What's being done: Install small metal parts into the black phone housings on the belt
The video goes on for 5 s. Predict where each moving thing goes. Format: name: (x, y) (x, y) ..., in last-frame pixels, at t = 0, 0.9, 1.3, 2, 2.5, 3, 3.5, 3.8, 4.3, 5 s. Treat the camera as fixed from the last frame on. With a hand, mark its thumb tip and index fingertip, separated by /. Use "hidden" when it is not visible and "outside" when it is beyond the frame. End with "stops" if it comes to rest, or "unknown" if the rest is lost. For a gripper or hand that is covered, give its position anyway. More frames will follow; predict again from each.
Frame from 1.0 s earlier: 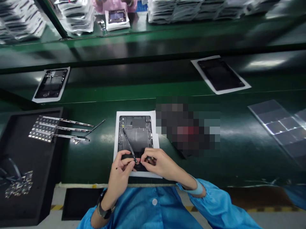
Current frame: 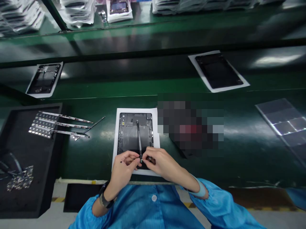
left hand: (141, 158)/(139, 157) (141, 157)/(136, 153) (142, 157)/(136, 153) (142, 157)/(139, 157) (143, 158)/(140, 158) (144, 158)/(142, 160) (146, 157)/(142, 158) (148, 157)/(142, 158) (147, 158)/(143, 159) (130, 113)/(131, 112)
right hand: (145, 159)/(144, 164) (144, 158)/(143, 162) (144, 157)/(142, 161) (149, 154)/(149, 159) (148, 155)/(148, 159) (148, 155)/(148, 158) (149, 153)/(149, 155) (151, 154)/(150, 156) (149, 154)/(149, 157) (198, 77)/(204, 88)

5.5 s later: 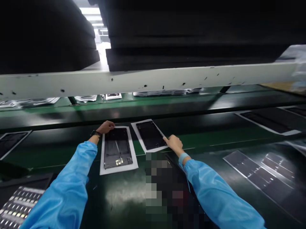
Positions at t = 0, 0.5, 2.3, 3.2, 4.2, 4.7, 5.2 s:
black housing on white sheet: (118, 147) (109, 139) (74, 160) stops
black housing on white sheet: (151, 135) (147, 136) (131, 211) stops
flex cable with small circuit board: (118, 153) (109, 143) (76, 163) stops
left hand: (116, 127)/(115, 128) (105, 124)/(105, 125) unknown
right hand: (164, 138)/(167, 140) (154, 137)/(158, 141) (188, 174)/(188, 175) (140, 218)/(143, 222) (150, 198)/(141, 196) (151, 208)/(143, 196) (147, 203)/(151, 200)

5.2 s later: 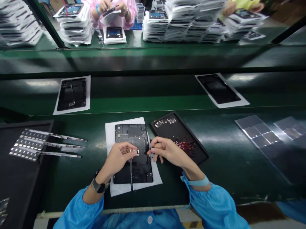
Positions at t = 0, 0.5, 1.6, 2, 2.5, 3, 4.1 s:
flex cable with small circuit board: (131, 170) (134, 174) (132, 176) (111, 157) (127, 159) (141, 154) (144, 155)
left hand: (138, 152)/(137, 151) (139, 153)/(140, 153) (139, 156)/(141, 157) (108, 150)/(106, 145) (125, 175)/(121, 174) (140, 172)/(135, 172) (142, 175)/(140, 174)
right hand: (149, 148)/(153, 147) (140, 158)/(144, 159) (138, 159)/(142, 161) (149, 162)/(144, 167) (143, 179)/(145, 185) (144, 174)/(143, 179) (145, 179)/(146, 182)

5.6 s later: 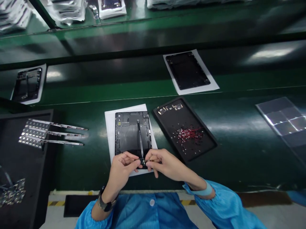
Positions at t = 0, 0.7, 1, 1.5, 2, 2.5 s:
flex cable with small circuit board: (141, 141) (142, 143) (139, 142) (141, 141) (141, 141) (134, 146)
left hand: (143, 160)/(138, 159) (146, 162)/(140, 162) (141, 159)/(136, 158) (141, 161)/(137, 159) (142, 161)/(138, 160) (120, 121)/(120, 116)
right hand: (144, 163)/(148, 165) (145, 162)/(149, 164) (148, 162)/(150, 161) (145, 162)/(147, 164) (145, 161)/(147, 164) (172, 138)/(178, 141)

